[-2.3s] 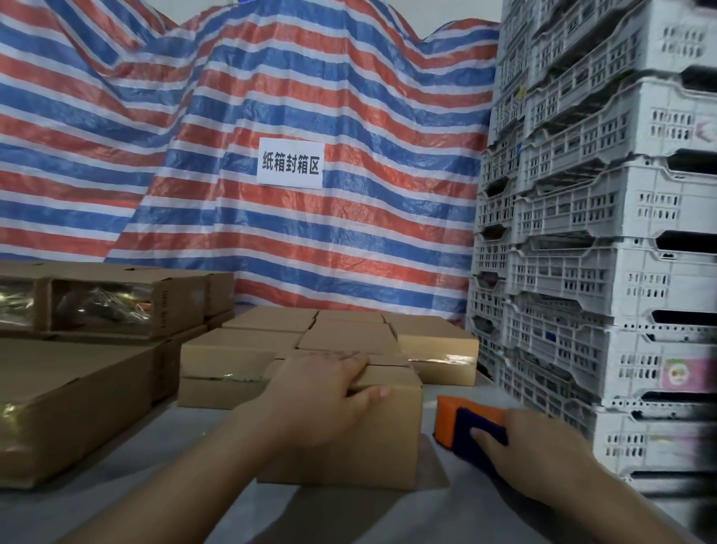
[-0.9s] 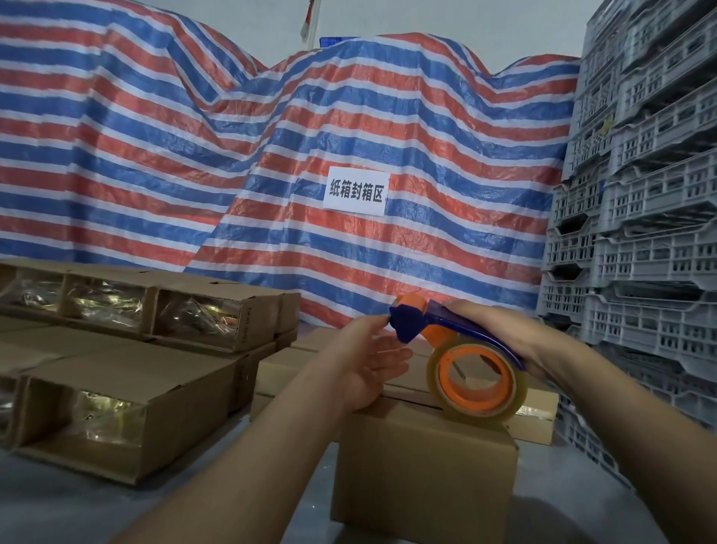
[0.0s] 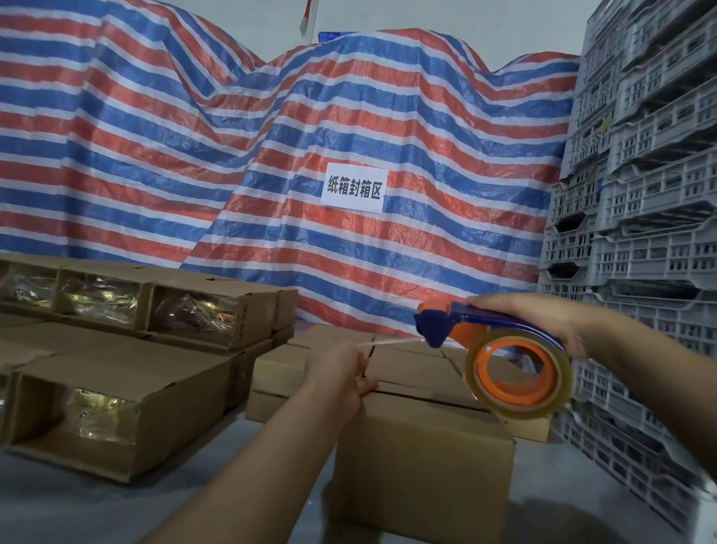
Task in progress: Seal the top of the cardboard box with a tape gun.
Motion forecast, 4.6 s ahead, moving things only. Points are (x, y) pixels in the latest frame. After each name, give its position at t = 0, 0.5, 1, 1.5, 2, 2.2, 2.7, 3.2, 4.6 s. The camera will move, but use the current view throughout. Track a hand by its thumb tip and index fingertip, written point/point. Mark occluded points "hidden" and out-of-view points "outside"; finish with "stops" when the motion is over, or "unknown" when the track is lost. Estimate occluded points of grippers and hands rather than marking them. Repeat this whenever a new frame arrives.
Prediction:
brown cardboard box: (423, 462) (423, 462) (423, 462) (425, 464) (424, 464) (422, 465) (430, 467) (432, 478) (431, 466)
orange and blue tape gun: (499, 353) (473, 364) (455, 371) (456, 372) (454, 370) (453, 374) (516, 390) (523, 389) (696, 421)
left hand: (357, 360)/(359, 346) (318, 349)/(325, 358) (329, 382)/(323, 406) (342, 392)/(343, 426) (361, 360)/(359, 393) (366, 379)/(358, 407) (369, 380)/(359, 416) (437, 414)/(423, 394) (530, 456)/(496, 398)
right hand: (464, 304)/(467, 333) (434, 315)/(443, 343) (420, 317)/(425, 339) (418, 318)/(424, 340) (420, 320)/(430, 346) (415, 320)/(428, 346) (459, 342)/(478, 369) (453, 343)/(469, 364) (593, 359)/(605, 394)

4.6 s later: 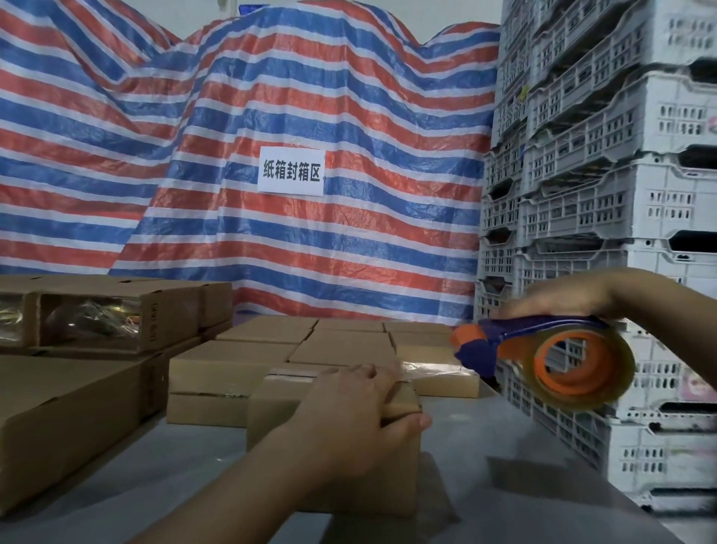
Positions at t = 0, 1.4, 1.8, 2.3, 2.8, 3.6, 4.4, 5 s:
brown cardboard box: (334, 440) (337, 432) (339, 436) (337, 436) (337, 436) (339, 435) (341, 430) (446, 296)
orange and blue tape gun: (549, 357) (467, 375) (488, 404) (485, 441) (531, 462) stops
left hand: (427, 413)/(406, 363) (431, 402)/(408, 367) (429, 407)/(408, 370) (428, 408)/(409, 364) (428, 410)/(407, 374) (421, 427)/(394, 353) (278, 400)/(280, 392) (403, 248)/(394, 264)
right hand: (488, 313)/(499, 344) (434, 348)/(465, 343) (465, 380)/(495, 372) (464, 408)/(506, 429) (461, 360)/(513, 398) (415, 360)/(382, 373) (377, 415)/(392, 387) (498, 264)/(495, 286)

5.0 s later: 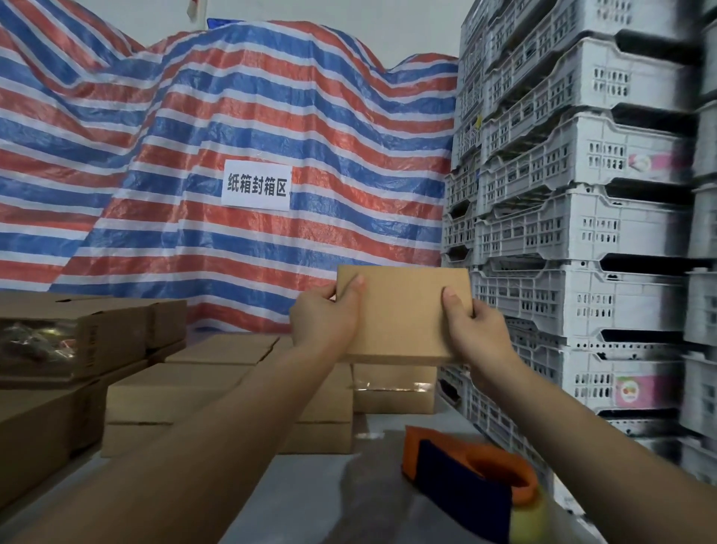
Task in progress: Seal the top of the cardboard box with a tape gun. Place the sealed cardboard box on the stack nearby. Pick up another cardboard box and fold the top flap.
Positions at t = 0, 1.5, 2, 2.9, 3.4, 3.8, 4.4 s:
brown cardboard box: (403, 314) (408, 397) (420, 390) stops
left hand: (354, 271)/(348, 285) (399, 362)/(383, 371) (301, 388)/(282, 416) (178, 421)/(172, 481) (155, 412)/(148, 464) (54, 307)/(67, 318) outside/(7, 279)
right hand: (444, 287)/(442, 306) (439, 350)/(445, 368) (342, 370)/(354, 391) (275, 441)/(296, 473) (231, 438)/(248, 465) (70, 315)/(81, 331) (48, 330)/(68, 312)

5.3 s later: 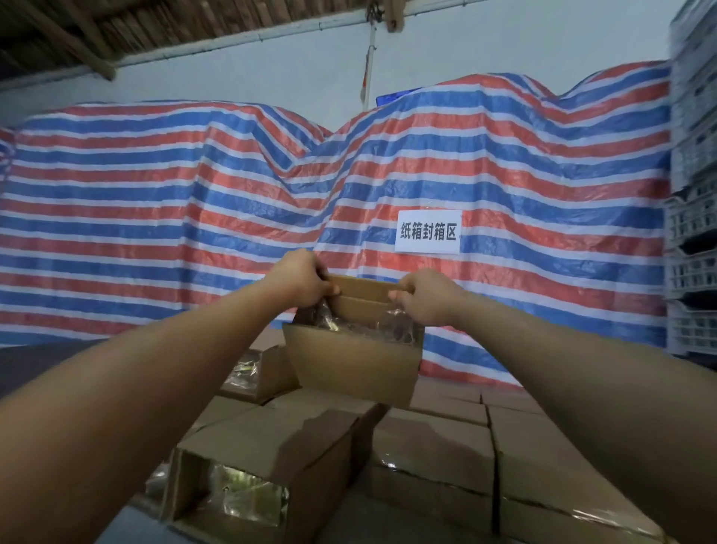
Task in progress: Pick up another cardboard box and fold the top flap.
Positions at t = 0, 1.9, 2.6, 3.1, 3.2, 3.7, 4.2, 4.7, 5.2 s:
brown cardboard box with wrapped contents: (356, 345) (561, 531) (565, 543) (556, 540) (558, 542) (563, 543) outside outside outside
left hand: (338, 287)/(330, 289) (511, 415)/(537, 444) (522, 456)/(551, 492) (488, 456)/(510, 478) (477, 451)/(497, 456) (515, 447)/(522, 435) (516, 474)/(503, 457) (530, 440)/(536, 446) (546, 472)/(538, 474)
right hand: (390, 292)/(401, 309) (682, 433)/(625, 459) (687, 457)/(661, 498) (683, 459)/(645, 501) (686, 467)/(658, 516) (658, 466)/(654, 519) (645, 480)/(645, 511) (659, 482)/(662, 508) (654, 479)/(630, 487)

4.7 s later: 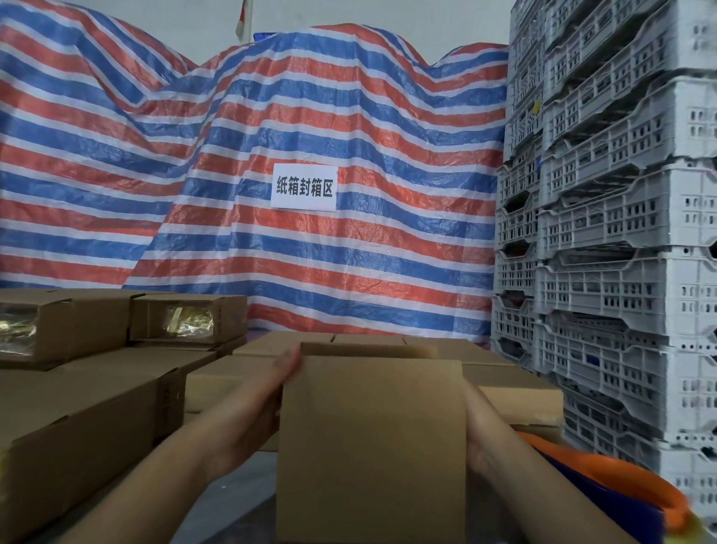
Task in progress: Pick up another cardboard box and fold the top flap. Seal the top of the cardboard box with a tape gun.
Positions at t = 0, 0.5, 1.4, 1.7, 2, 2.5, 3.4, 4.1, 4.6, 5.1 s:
orange and blue tape gun: (607, 491) (607, 491) (607, 491) (607, 491) (607, 491) (607, 491) (556, 487) (410, 335) (399, 338) (395, 338)
brown cardboard box with wrapped contents: (372, 444) (370, 455) (371, 463) (370, 464) (373, 461) (374, 470) (369, 492) (366, 479) stops
left hand: (299, 350)/(323, 360) (319, 379)/(323, 385) (315, 377)/(315, 362) (314, 379)/(315, 367) (405, 375)/(382, 353) (428, 431)/(405, 375) (432, 439)/(404, 382) (299, 303)/(358, 354) (320, 293)/(334, 318) (317, 339)/(333, 337)
right hand: (419, 374)/(414, 393) (417, 373)/(402, 383) (405, 384)/(395, 376) (408, 387)/(395, 383) (407, 384)/(396, 381) (415, 356)/(403, 361) (532, 469)/(572, 480) (406, 280)/(401, 306) (394, 283)/(394, 313) (386, 287)/(388, 310)

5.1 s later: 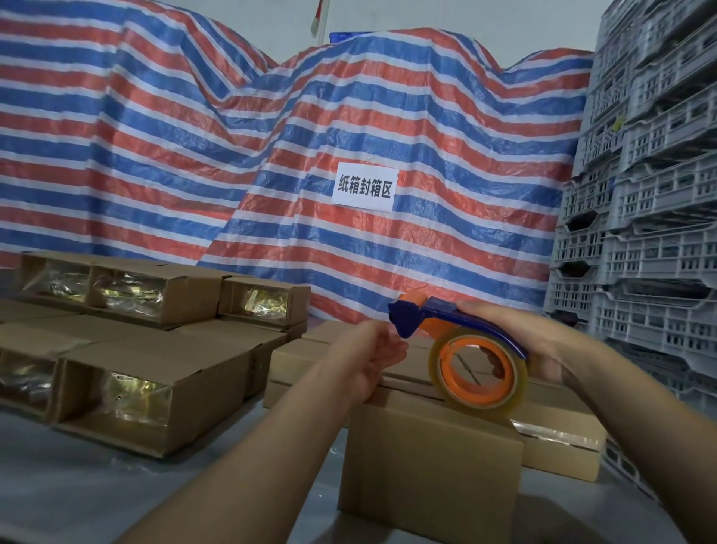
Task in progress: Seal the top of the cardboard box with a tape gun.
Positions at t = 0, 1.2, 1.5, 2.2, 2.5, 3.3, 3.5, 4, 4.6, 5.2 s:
orange and blue tape gun: (465, 351) (470, 366) (469, 366) (467, 365) (466, 366) (546, 382) (567, 402) (566, 405) (629, 439) (647, 444)
brown cardboard box with wrapped contents: (431, 460) (431, 460) (431, 460) (434, 454) (434, 452) (441, 462) (443, 463) (450, 467) stops
left hand: (393, 340)/(406, 341) (339, 377)/(339, 394) (341, 386)/(342, 403) (355, 399)/(345, 425) (374, 366)/(371, 389) (382, 376)/(376, 396) (384, 377)/(380, 399) (487, 433)/(451, 398) (483, 439)/(453, 397) (544, 465)/(516, 398)
right hand: (460, 308)/(454, 324) (433, 321)/(430, 335) (433, 321)/(429, 336) (431, 322)/(428, 334) (432, 321)/(427, 333) (493, 343)/(499, 368) (518, 361)/(519, 381) (520, 366)/(523, 387) (573, 384)/(585, 411) (606, 387)/(602, 416)

